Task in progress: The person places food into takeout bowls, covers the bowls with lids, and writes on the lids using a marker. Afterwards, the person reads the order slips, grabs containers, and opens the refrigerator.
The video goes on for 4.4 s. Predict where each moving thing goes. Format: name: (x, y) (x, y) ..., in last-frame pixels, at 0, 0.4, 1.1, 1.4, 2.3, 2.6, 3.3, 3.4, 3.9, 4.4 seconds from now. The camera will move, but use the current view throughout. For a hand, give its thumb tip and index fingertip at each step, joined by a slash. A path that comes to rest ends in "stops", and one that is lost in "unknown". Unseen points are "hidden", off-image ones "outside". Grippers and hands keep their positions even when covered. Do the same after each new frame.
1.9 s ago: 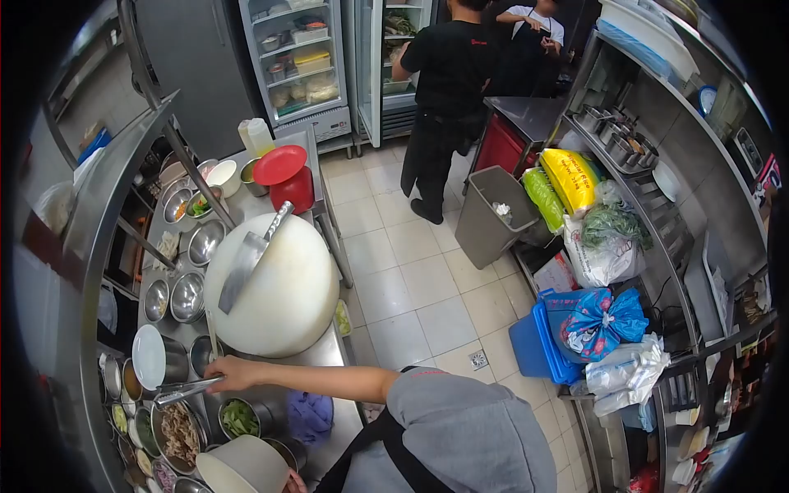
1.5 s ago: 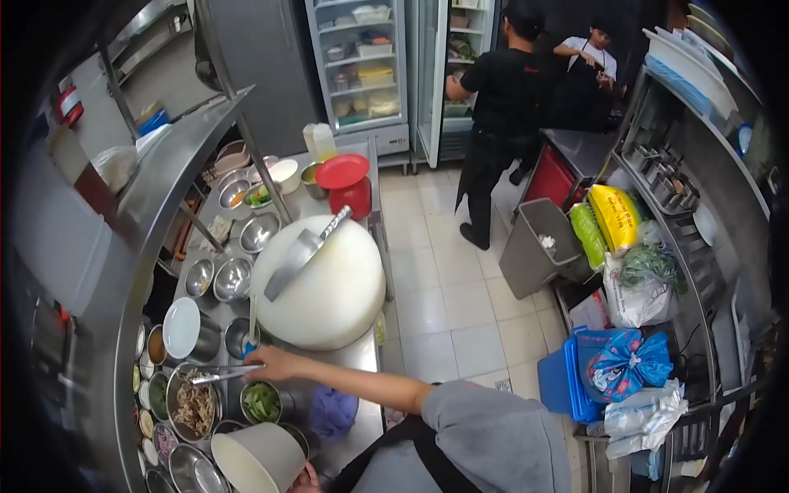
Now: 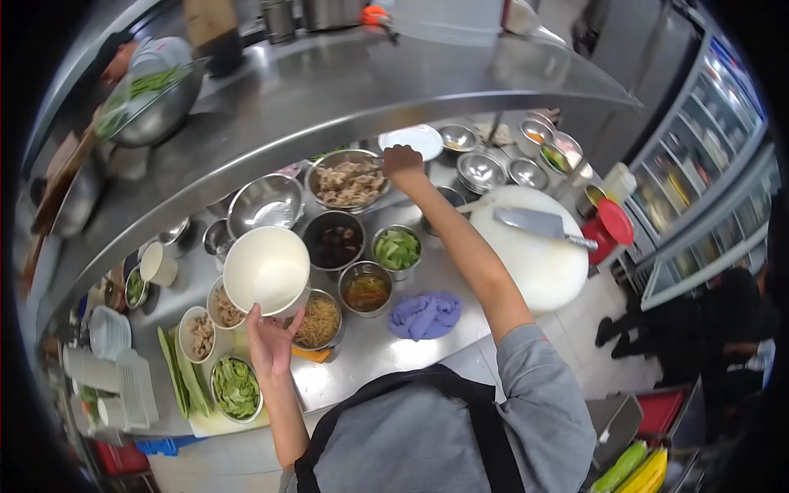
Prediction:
large white paper bowl: (266, 271) (275, 220) (297, 200) (300, 201) (291, 205) (284, 215) (294, 207) (293, 210) (306, 207) (285, 211)
left hand: (256, 307)/(262, 291) (269, 233)/(254, 234) (289, 193)/(288, 192) (282, 202)/(287, 198) (267, 206)/(271, 203) (267, 217)/(264, 216) (270, 210)/(275, 208) (271, 212)/(276, 210) (283, 204)/(273, 202) (264, 216)/(271, 214)
right hand: (387, 163)/(390, 161) (356, 162)/(357, 162) (372, 122)/(366, 112) (392, 147)/(392, 138) (349, 141)/(351, 124) (354, 152)/(355, 137) (354, 138)/(354, 123) (350, 149)/(349, 136) (380, 131)/(379, 119) (354, 149)/(353, 138)

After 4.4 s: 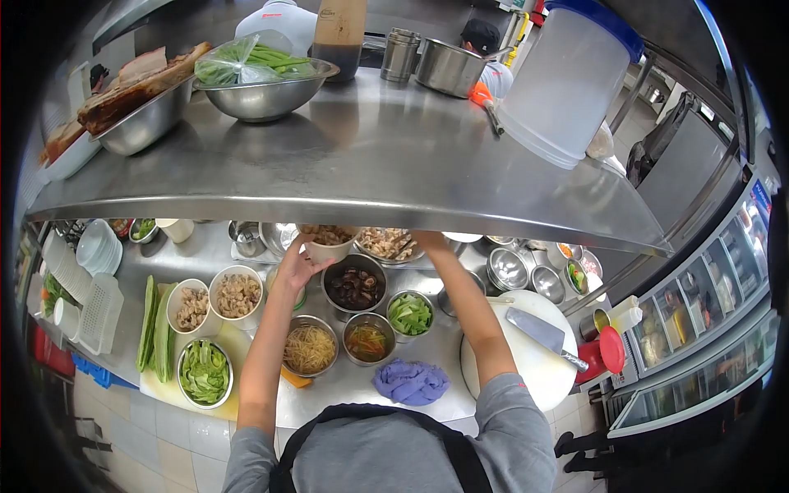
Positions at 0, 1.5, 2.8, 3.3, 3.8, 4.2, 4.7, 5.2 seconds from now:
large white paper bowl: (328, 239) (339, 244) (348, 237) (348, 226) (341, 230) (376, 238) (345, 234) (341, 242)
left hand: (308, 234)/(313, 234) (318, 240)/(324, 239) (330, 237)/(333, 236) (323, 233)/(332, 235) (323, 230)/(326, 231) (360, 250)/(361, 244) (329, 243)/(332, 240) (323, 244)/(326, 243)
right hand: (411, 208)/(414, 198) (434, 202)/(438, 191) (427, 198)/(427, 184) (402, 237)/(405, 234) (429, 227)/(433, 224) (430, 209)/(432, 201) (439, 196)/(437, 188) (441, 224)/(442, 217)

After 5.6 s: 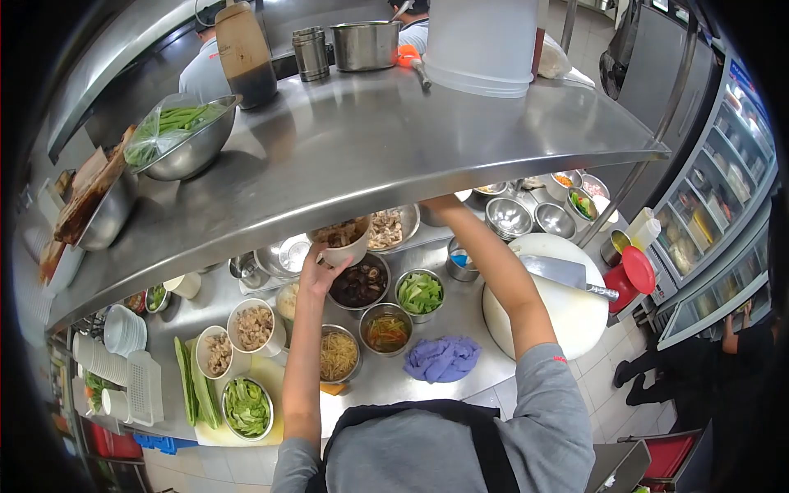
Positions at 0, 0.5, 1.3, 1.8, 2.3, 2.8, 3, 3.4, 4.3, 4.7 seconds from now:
metal tongs: hidden (397, 215) (397, 219) (397, 222) hidden hidden hidden (392, 223) (298, 275) (244, 307)
large white paper bowl: (340, 238) (331, 242) (354, 232) (327, 237) (325, 239) (339, 232) (322, 237) (316, 288) (338, 386) (332, 393)
left hand: (323, 244)/(324, 240) (313, 252)/(316, 246) (336, 240)/(335, 233) (308, 245)/(311, 245) (308, 245)/(310, 244) (324, 230)/(325, 227) (311, 240)/(315, 237) (301, 318)/(304, 301) (331, 423)/(321, 395) (328, 431)/(315, 403)
right hand: (399, 172)/(396, 162) (413, 211)/(414, 206) (349, 186)/(346, 173) (408, 203)/(408, 197) (414, 188)/(416, 180) (377, 183)/(376, 162) (399, 168)/(399, 156) (410, 215)/(412, 214) (356, 175)/(355, 164) (259, 294)/(255, 284)

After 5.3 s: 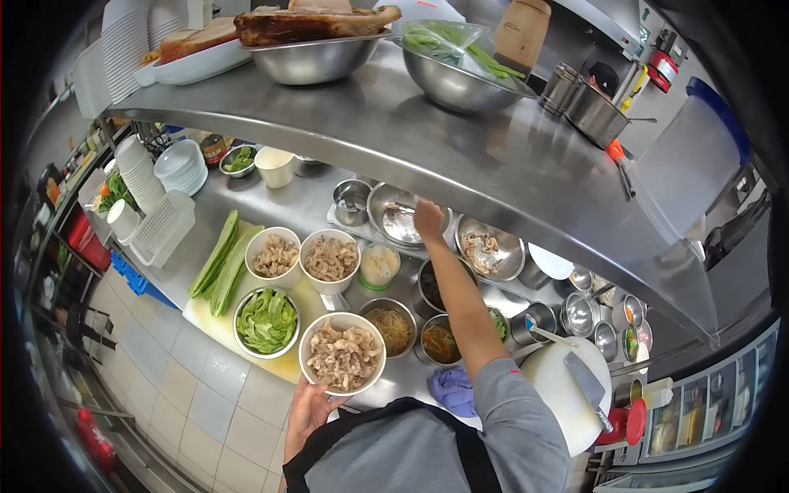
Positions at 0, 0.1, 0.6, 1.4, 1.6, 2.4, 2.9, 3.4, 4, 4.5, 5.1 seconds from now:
metal tongs: (402, 208) (407, 206) (369, 229) (460, 213) (475, 211) (277, 242) (413, 254) (503, 262) (300, 242) (325, 236) (357, 229)
large white paper bowl: (343, 354) (341, 353) (351, 356) (357, 356) (352, 358) (292, 370) (315, 357) (350, 345) (333, 354) (327, 352) (357, 343)
left hand: (325, 389)/(322, 361) (323, 387)/(320, 359) (332, 389)/(331, 362) (337, 390)/(337, 363) (332, 391)/(329, 363) (285, 404)/(279, 380) (295, 392)/(298, 370) (330, 378)/(332, 355) (317, 387)/(315, 362) (310, 386)/(312, 364) (337, 373)/(338, 352)
right hand: (418, 204)/(421, 196) (413, 207)/(418, 199) (399, 241)/(402, 226) (516, 234)/(527, 231) (488, 223)/(496, 215) (302, 237)/(300, 228) (469, 212)/(474, 207) (516, 253)/(523, 248) (324, 244)/(325, 233) (512, 231)/(520, 223) (509, 258)/(517, 249)

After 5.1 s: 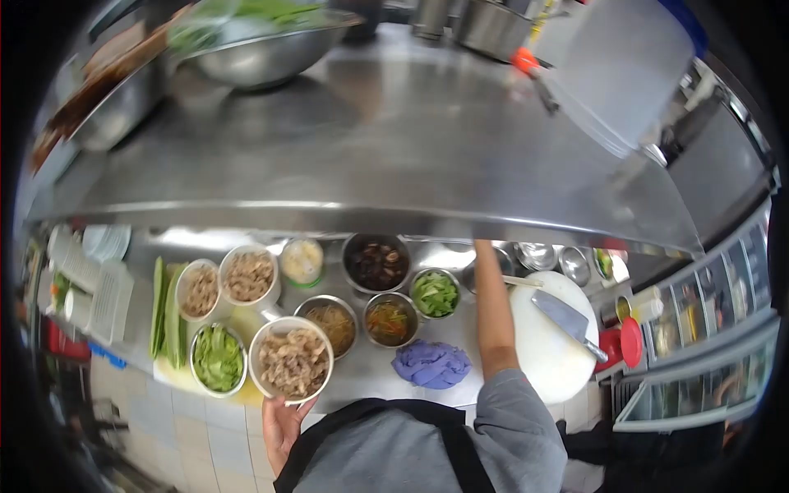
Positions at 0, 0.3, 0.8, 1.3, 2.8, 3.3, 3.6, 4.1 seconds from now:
metal tongs: (252, 243) (266, 233) (200, 274) (353, 185) hidden (397, 200) (274, 257) (437, 196)
large white paper bowl: (291, 360) (283, 371) (251, 393) (252, 362) (337, 293) (287, 337) (267, 358) (262, 362)
left hand: (280, 398)/(280, 374) (275, 409)/(272, 384) (254, 429)/(247, 406) (251, 399)/(254, 377) (312, 326)/(317, 297) (274, 372)/(273, 344) (258, 394)/(259, 368) (257, 402)/(255, 373)
right hand: (436, 212)/(442, 199) (292, 234)/(292, 217) (218, 268)/(215, 256) (372, 198)/(381, 181) (432, 193)/(443, 180) (415, 208)/(418, 199) (302, 255)/(303, 243) (448, 198)/(459, 192)

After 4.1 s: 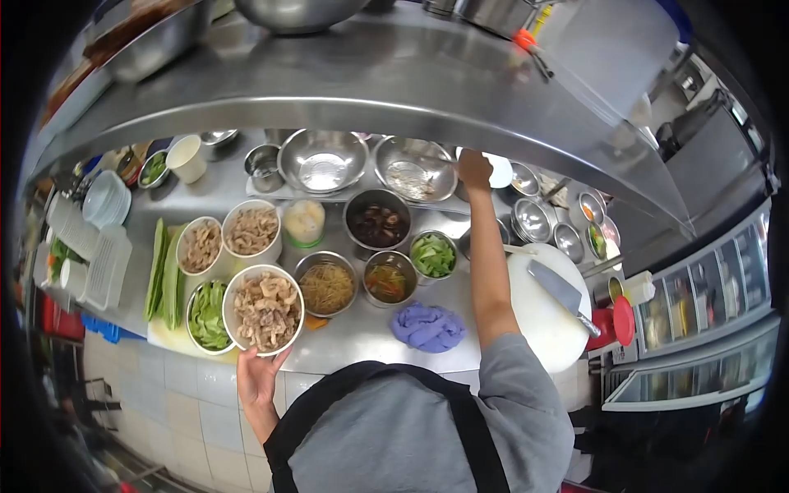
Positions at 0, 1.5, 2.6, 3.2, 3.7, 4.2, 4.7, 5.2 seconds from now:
large white paper bowl: (263, 311) (212, 368) (193, 435) outside hidden hidden hidden hidden
smaller white paper bowl of meat: (201, 246) (201, 246) (199, 220) (89, 425) hidden hidden hidden hidden
white paper bowl of meat: (253, 229) (253, 229) (256, 216) (109, 406) hidden hidden hidden hidden
left hand: (255, 351)/(254, 324) (212, 409)/(204, 386) (213, 465)/(202, 448) outside unknown
right hand: (449, 163)/(460, 158) (267, 160)/(271, 156) (225, 204)/(217, 202) (90, 404)/(85, 409) unknown

